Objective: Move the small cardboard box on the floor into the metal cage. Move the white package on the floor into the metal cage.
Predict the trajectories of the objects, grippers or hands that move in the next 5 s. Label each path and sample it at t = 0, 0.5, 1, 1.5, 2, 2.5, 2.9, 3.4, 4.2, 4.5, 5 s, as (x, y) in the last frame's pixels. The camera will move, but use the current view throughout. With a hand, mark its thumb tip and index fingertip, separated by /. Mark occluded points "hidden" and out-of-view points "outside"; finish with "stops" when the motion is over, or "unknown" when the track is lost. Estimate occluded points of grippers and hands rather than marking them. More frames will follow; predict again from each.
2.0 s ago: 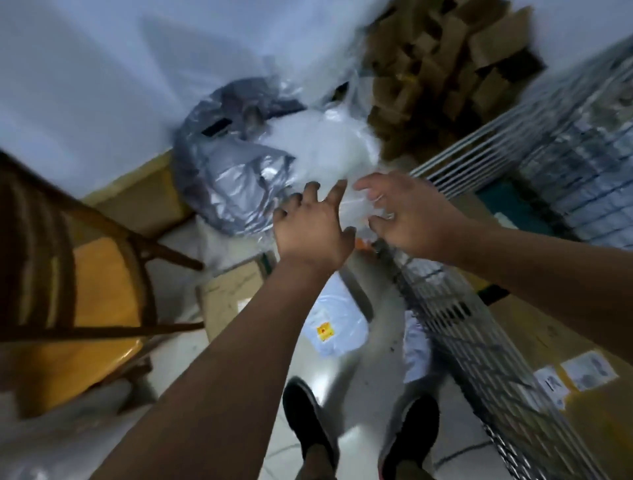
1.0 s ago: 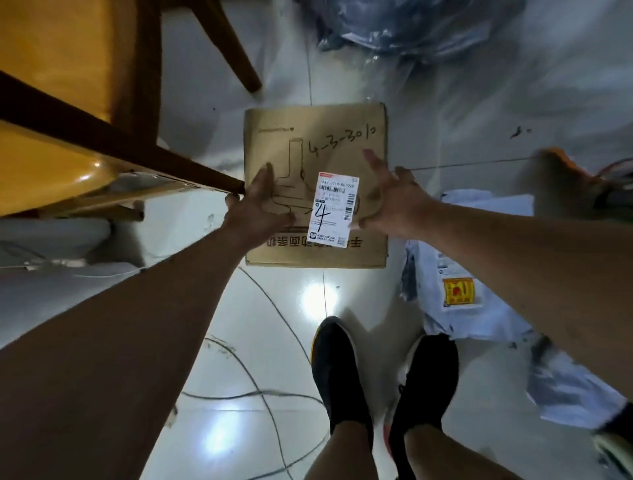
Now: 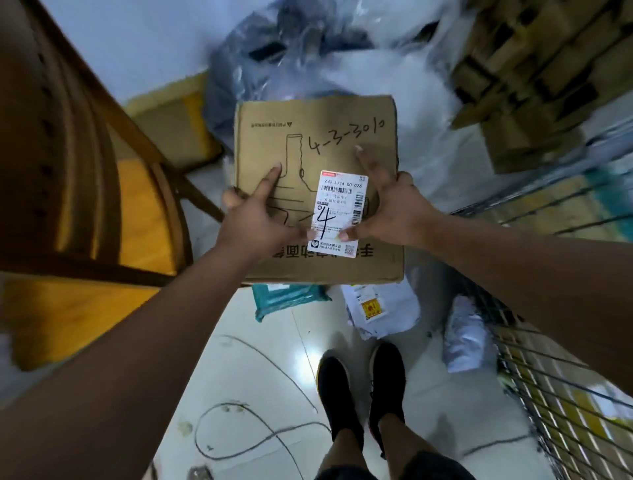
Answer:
small cardboard box marked 4-3-3010: (318, 190) outside hidden outside outside outside outside stops
large white package with yellow sticker: (382, 303) (382, 303) (382, 303) (382, 303) (382, 303) (382, 303) (382, 303) (382, 303) (382, 303) (373, 287) (374, 278)
left hand: (316, 231)/(276, 163) outside unknown

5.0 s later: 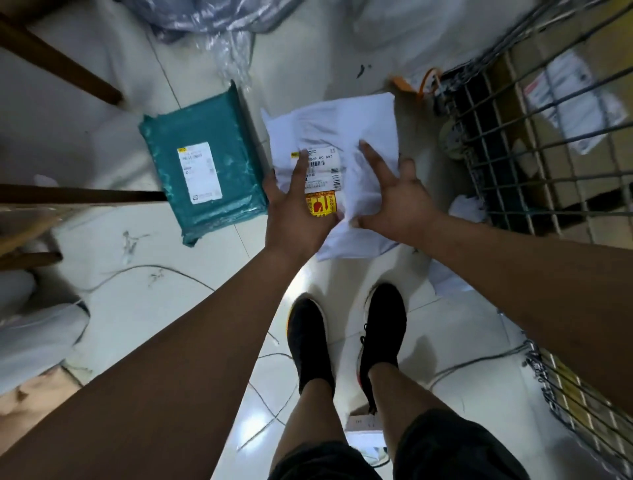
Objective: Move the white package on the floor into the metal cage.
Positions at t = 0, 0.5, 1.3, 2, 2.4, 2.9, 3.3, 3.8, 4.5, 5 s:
large white package with yellow sticker: (334, 173) outside hidden outside outside outside stops
narrow white package with handwriting: hidden (350, 204) (350, 204) (350, 204) (350, 204) (350, 204) (350, 204) (350, 204) (342, 183) (328, 67)

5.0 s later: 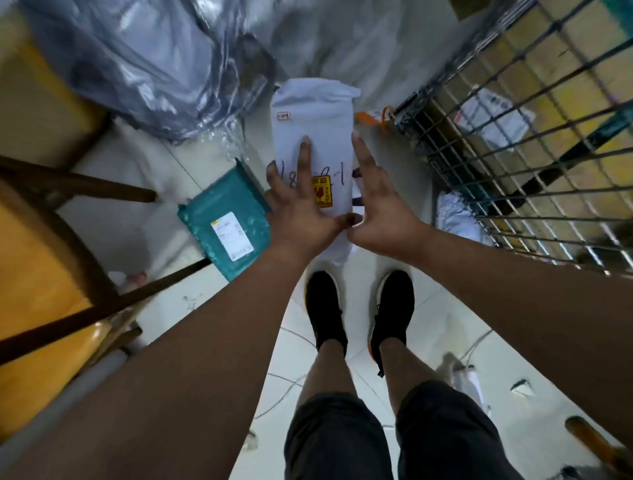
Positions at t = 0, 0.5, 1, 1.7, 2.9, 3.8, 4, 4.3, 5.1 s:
narrow white package with handwriting: (315, 170) outside hidden outside outside (629, 213) stops
small white package with barcode label: hidden (347, 221) (347, 221) (347, 221) (347, 221) (347, 221) (347, 221) (347, 221) (336, 205)
left hand: (361, 216)/(304, 141) (442, 7)/outside unknown
right hand: (350, 224)/(361, 137) outside unknown

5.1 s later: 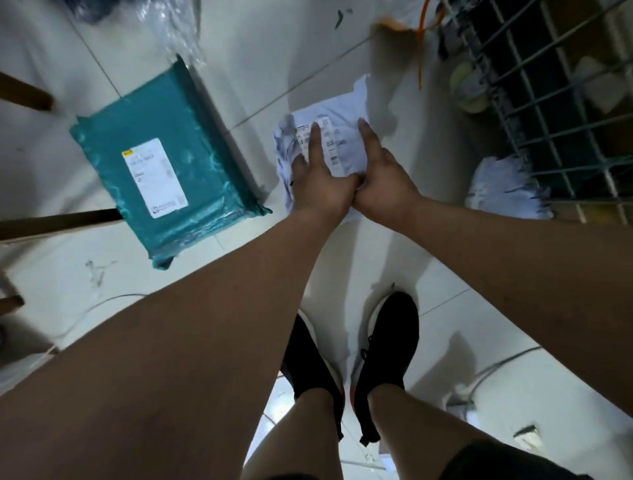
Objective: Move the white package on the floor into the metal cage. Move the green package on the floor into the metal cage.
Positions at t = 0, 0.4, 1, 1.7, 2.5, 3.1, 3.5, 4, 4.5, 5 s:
small white package with barcode label: (324, 148) outside hidden hidden outside outside outside outside stops
left hand: (355, 153)/(309, 128) outside unknown
right hand: (345, 182)/(363, 121) (381, 60)/outside unknown

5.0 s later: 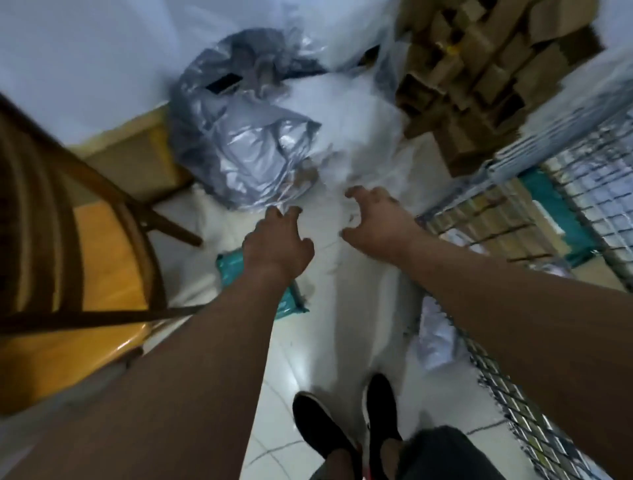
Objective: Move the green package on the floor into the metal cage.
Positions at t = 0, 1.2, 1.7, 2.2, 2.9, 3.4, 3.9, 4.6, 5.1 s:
green package with white label: (259, 285) (263, 282) (266, 248) (304, 135) outside (609, 203) (496, 236) (575, 231) (572, 218)
left hand: (308, 241)/(299, 210) (264, 294)/(233, 276) (270, 272)/(229, 230) (304, 161)/(258, 57) outside outside (545, 224)/(539, 183) outside outside
right hand: (344, 233)/(349, 193) (272, 303)/(270, 261) (268, 283)/(280, 220) (300, 180)/(365, 40) outside outside (512, 244)/(581, 229) (581, 201)/outside (580, 184)/(622, 223)

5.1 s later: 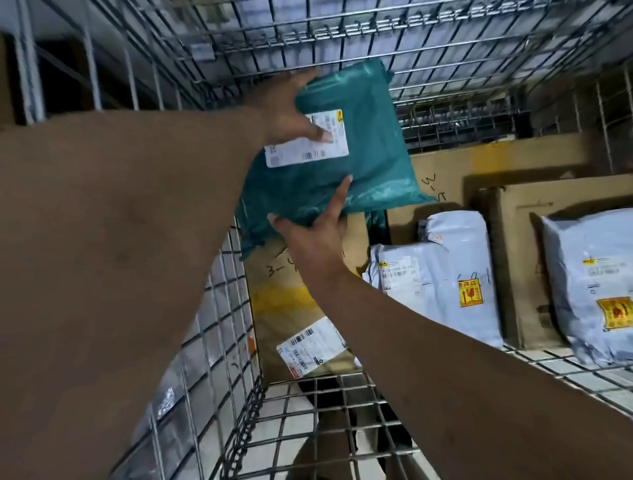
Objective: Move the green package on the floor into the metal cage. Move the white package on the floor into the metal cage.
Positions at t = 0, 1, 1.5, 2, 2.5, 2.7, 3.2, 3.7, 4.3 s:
green package with white label: (321, 158) (307, 157) (306, 155) (310, 146) (310, 146) (310, 146) (310, 146) hidden hidden
left hand: (335, 143)/(318, 71) (315, 191)/(300, 124) (320, 221)/(307, 168) (336, 301)/(317, 248) outside outside outside (382, 404)/(350, 382) (393, 363)/(368, 351)
right hand: (275, 215)/(351, 177) (312, 198)/(327, 147) (329, 223)/(338, 164) (374, 313)/(359, 232) outside outside outside/(428, 432) (408, 391)/(406, 343) (435, 371)/(411, 344)

